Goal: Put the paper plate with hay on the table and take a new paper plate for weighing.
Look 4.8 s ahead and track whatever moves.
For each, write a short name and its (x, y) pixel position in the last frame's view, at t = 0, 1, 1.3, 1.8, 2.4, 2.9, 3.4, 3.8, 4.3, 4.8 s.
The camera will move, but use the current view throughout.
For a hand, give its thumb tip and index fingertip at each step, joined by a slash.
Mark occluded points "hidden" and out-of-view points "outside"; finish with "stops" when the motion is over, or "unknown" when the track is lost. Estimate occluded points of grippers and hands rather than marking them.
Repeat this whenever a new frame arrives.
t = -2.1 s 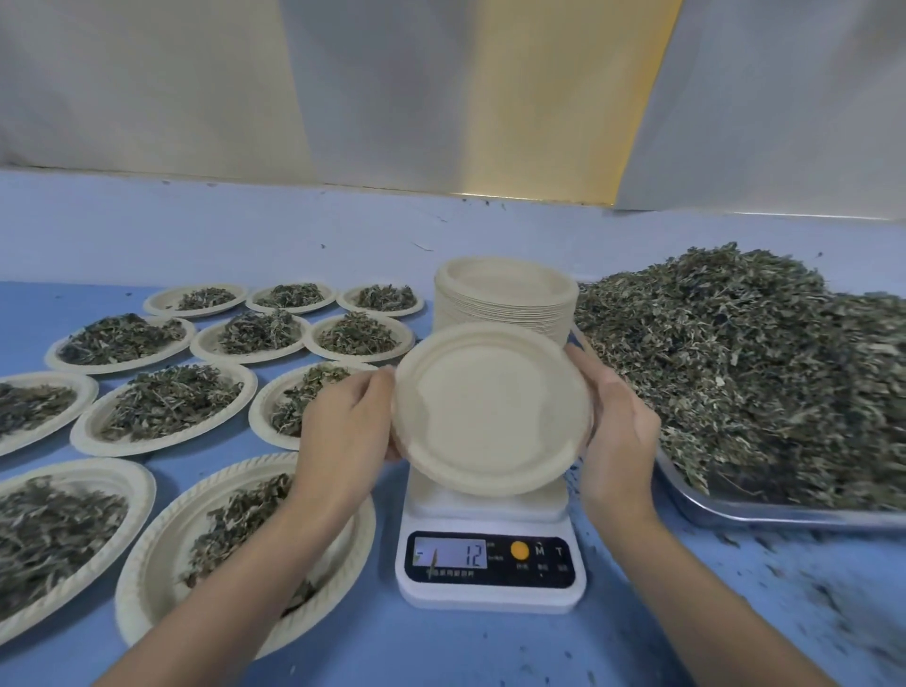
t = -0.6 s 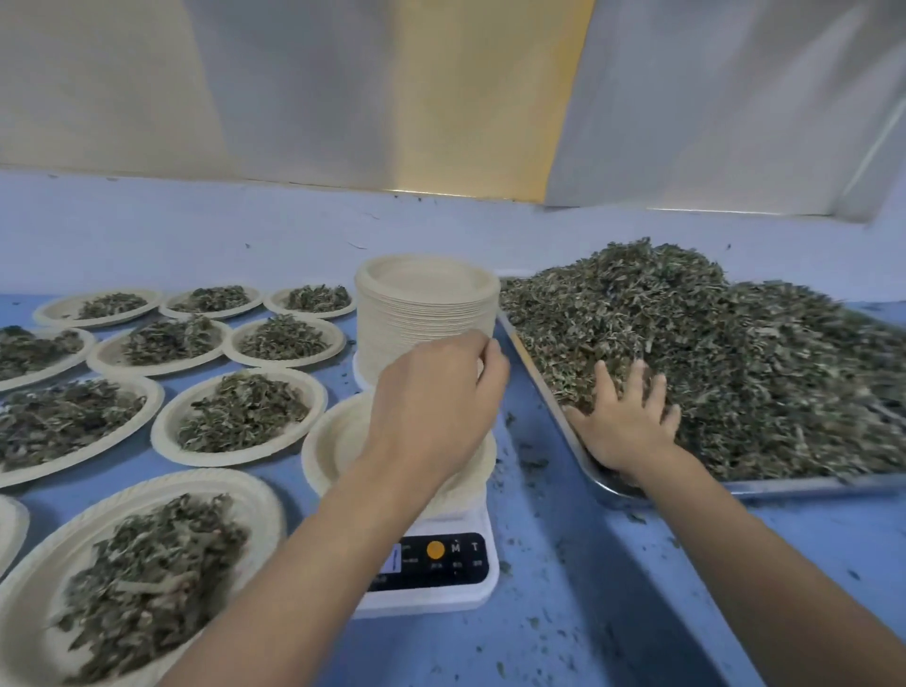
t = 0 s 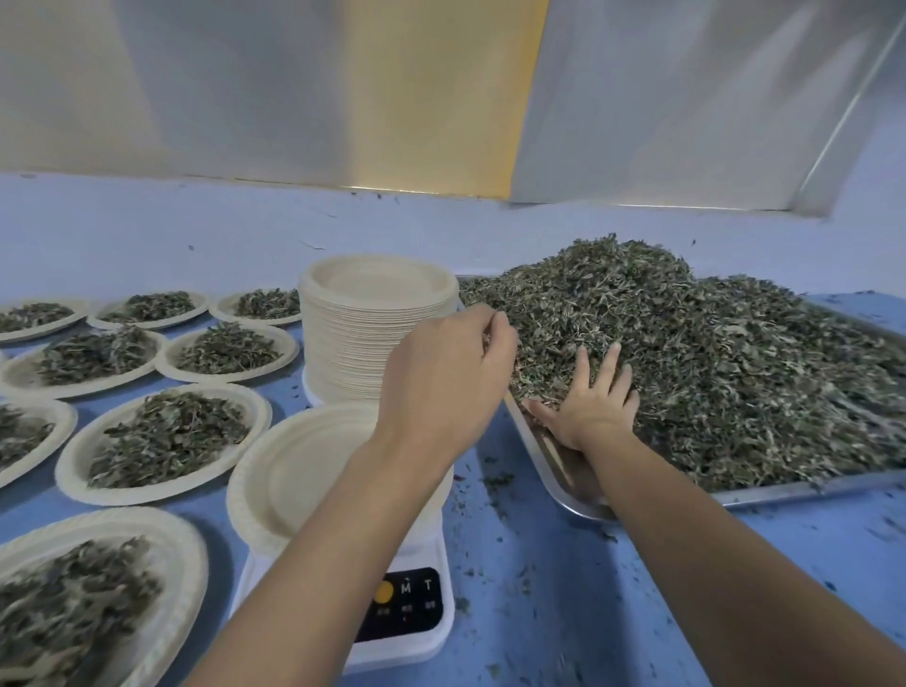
handful of dried hay: hidden hidden hidden (543, 378) (500, 301) (328, 383) (339, 408) (329, 393) (327, 399) (319, 393)
left hand: (501, 306)/(496, 357) (489, 324)/(481, 366) (494, 326)/(486, 369) (489, 323)/(483, 359) (363, 319)/(398, 334) (275, 284)/(338, 322) (364, 317)/(370, 353) (313, 348)/(332, 361) (280, 352)/(307, 362) (246, 345)/(260, 349)
right hand: (524, 397)/(587, 343) (515, 393)/(524, 375) (516, 401)/(512, 372) (535, 377)/(539, 377) (524, 285)/(503, 252) (301, 377)/(289, 371) (311, 392)/(293, 384) (275, 412)/(306, 362) (283, 421)/(294, 387) (315, 388)/(333, 385)

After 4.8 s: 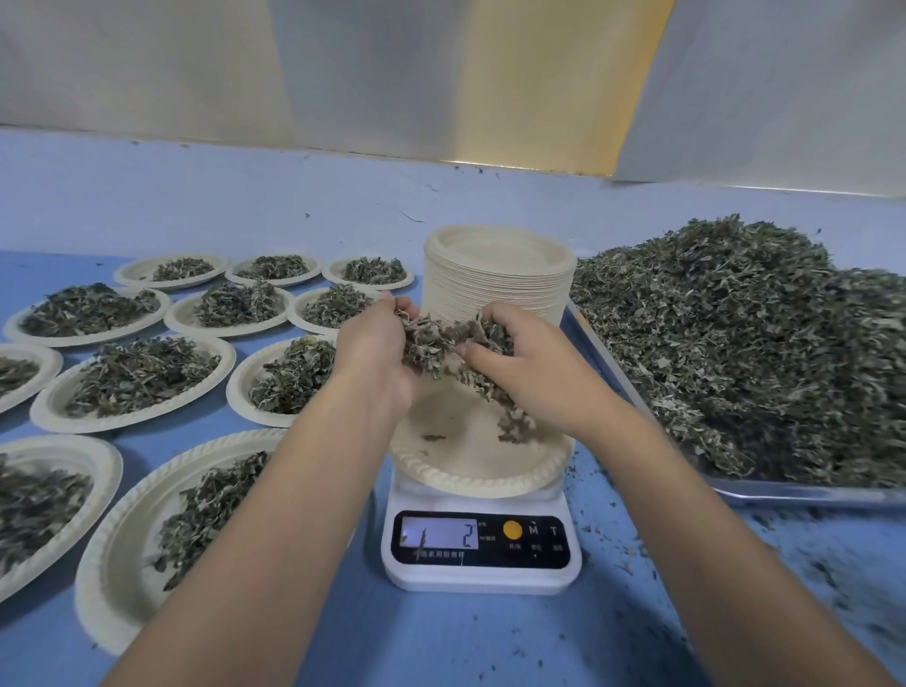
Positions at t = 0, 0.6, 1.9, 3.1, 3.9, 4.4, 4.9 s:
handful of dried hay: (453, 347) (447, 364) (455, 388) (467, 396) (469, 405) (479, 417) (479, 417)
left hand: (388, 298)/(407, 302) (388, 285)/(407, 291) (392, 290)/(413, 294) (399, 297)/(424, 304) (390, 303)/(410, 302) (398, 295)/(423, 301) (423, 294)/(445, 297)
right hand: (455, 340)/(466, 341) (461, 327)/(487, 368) (443, 343)/(439, 302) (496, 310)/(515, 332) (498, 330)/(471, 345) (447, 329)/(448, 305) (439, 348)/(438, 324)

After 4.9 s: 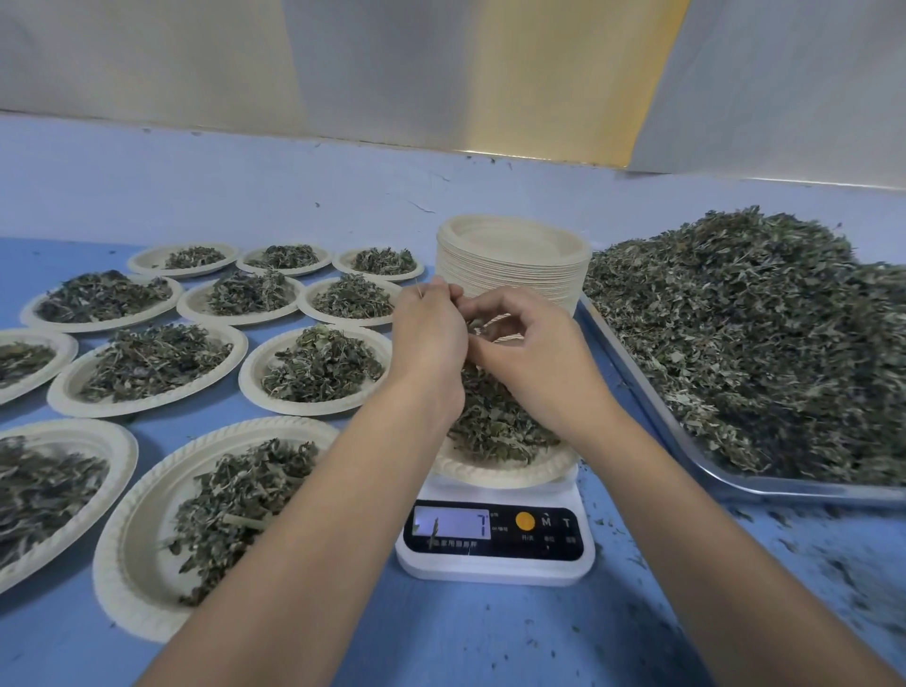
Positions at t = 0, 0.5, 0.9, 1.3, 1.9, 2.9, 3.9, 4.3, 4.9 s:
beige paper plate: (491, 422) (491, 422) (491, 422) (491, 422) (491, 422) (491, 422) (491, 418) (472, 400) (294, 332)
handful of dried hay: (491, 411) (491, 411) (491, 411) (491, 411) (491, 411) (491, 411) (490, 405) (473, 387) (305, 323)
left hand: (436, 283)/(459, 286) (445, 290)/(468, 295) (532, 290)/(559, 284) (653, 320)/(687, 323) (728, 332)/(711, 332) (557, 306)/(584, 286) (409, 342)/(435, 323) (395, 341)/(404, 319) (219, 289)/(228, 262)
right hand: (453, 337)/(452, 313) (464, 335)/(459, 319) (562, 312)/(561, 297) (686, 341)/(678, 326) (733, 368)/(721, 346) (600, 322)/(582, 309) (552, 356)/(524, 333) (541, 334)/(522, 313) (398, 294)/(382, 285)

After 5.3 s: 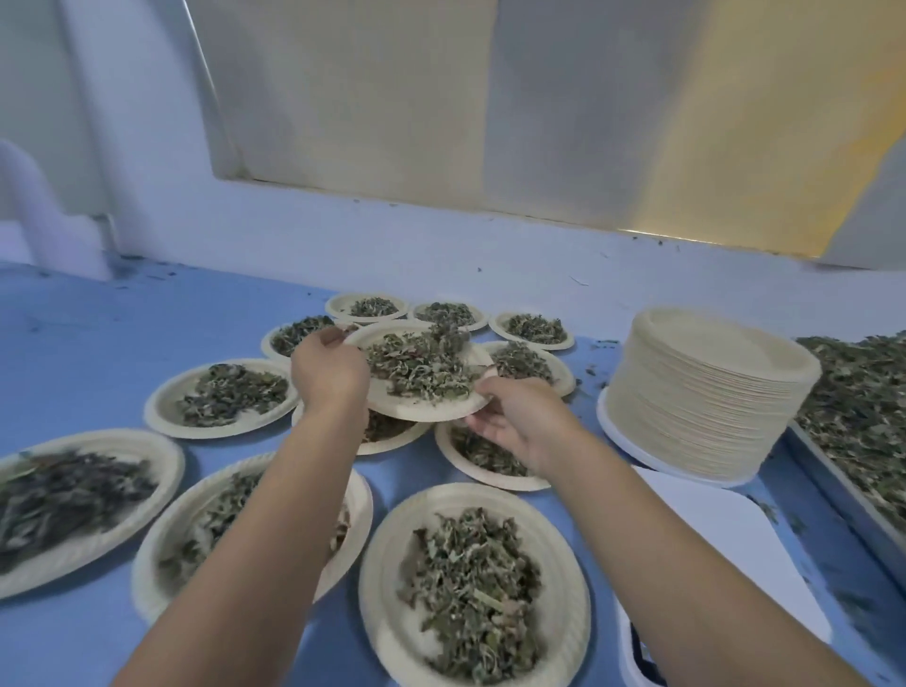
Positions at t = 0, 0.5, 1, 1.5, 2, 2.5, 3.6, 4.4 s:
beige paper plate: (418, 370) (355, 328) (267, 273) (277, 293) (282, 291) (287, 286) (324, 301) (324, 301)
handful of dried hay: (422, 361) (358, 321) (272, 269) (280, 289) (287, 286) (289, 282) (329, 296) (329, 296)
left hand: (341, 353)/(336, 328) (317, 344)/(312, 353) (256, 288)/(248, 286) (264, 289)/(267, 292) (272, 290)/(281, 289) (279, 276)/(281, 280) (622, 330)/(643, 317) (642, 351)/(666, 339)
right hand: (471, 390)/(469, 391) (402, 340)/(406, 342) (369, 292)/(363, 289) (360, 299)/(349, 292) (358, 302)/(347, 293) (362, 304)/(351, 293) (669, 336)/(645, 330) (730, 362)/(698, 345)

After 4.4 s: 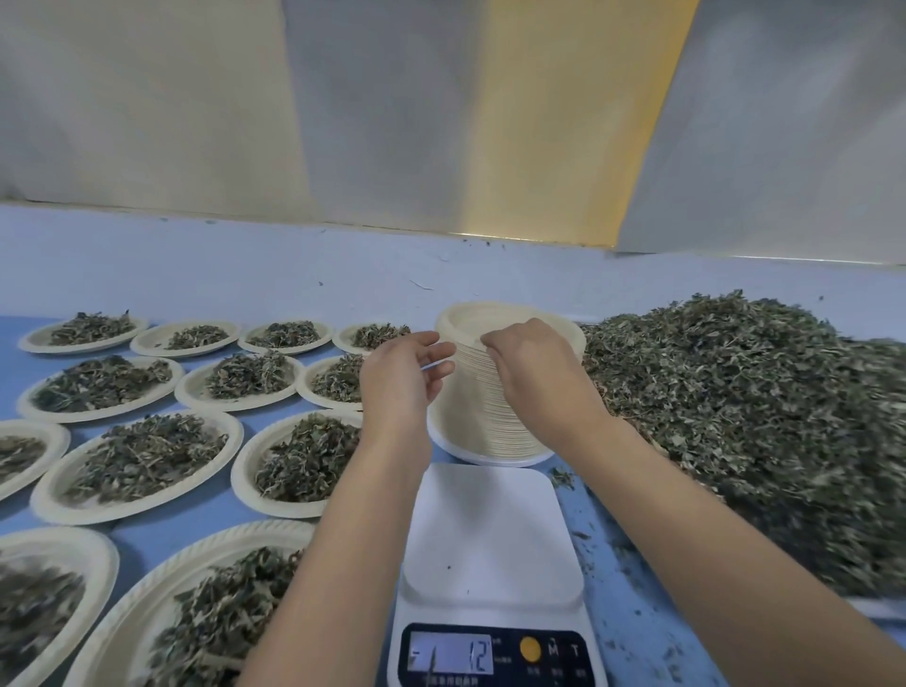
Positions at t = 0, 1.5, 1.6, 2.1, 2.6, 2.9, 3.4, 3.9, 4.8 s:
beige paper plate: (511, 329) (493, 474) (486, 490) (480, 517) (487, 523) stops
left hand: (420, 349)/(437, 335) (404, 410)/(395, 445) (400, 419)/(390, 464) (400, 444)/(381, 487) (385, 432)/(383, 458) (500, 406)/(505, 426) (625, 384)/(650, 405) (635, 364)/(665, 387) (629, 367)/(659, 389)
right hand: (506, 349)/(483, 336) (582, 410)/(574, 428) (574, 429)/(581, 457) (569, 451)/(577, 481) (591, 446)/(595, 467) (646, 440)/(638, 421) (642, 475)/(700, 443) (628, 449)/(677, 412) (628, 444)/(639, 418)

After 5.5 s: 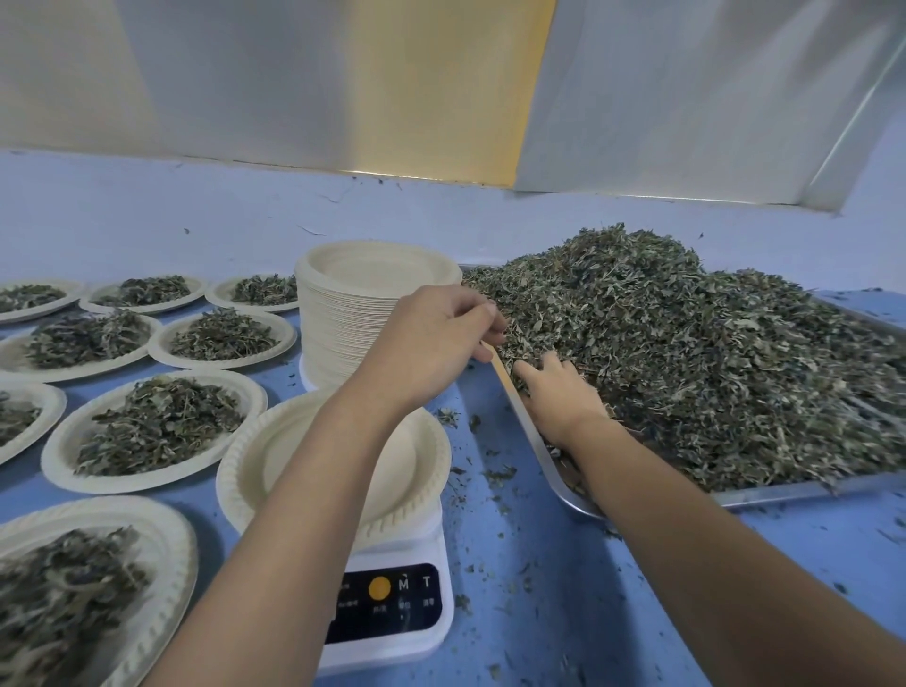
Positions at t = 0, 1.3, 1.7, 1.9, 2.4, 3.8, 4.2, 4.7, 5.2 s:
handful of dried hay: (548, 368) (320, 389) (309, 421) (323, 426) (333, 431) (350, 422) (362, 404) (372, 420) (355, 423)
left hand: (487, 302)/(508, 322) (242, 272)/(283, 289) (244, 290)/(284, 294) (238, 291)/(280, 293) (245, 298)/(279, 297) (249, 303)/(285, 308) (338, 298)/(364, 318) (382, 286)/(390, 327) (318, 258)/(333, 304)
right hand: (522, 389)/(521, 374) (308, 368)/(306, 371) (294, 366)/(335, 403) (306, 360)/(342, 403) (315, 387)/(293, 366) (366, 320)/(329, 305) (394, 307)/(366, 281) (384, 297)/(367, 264) (398, 303)/(374, 268)

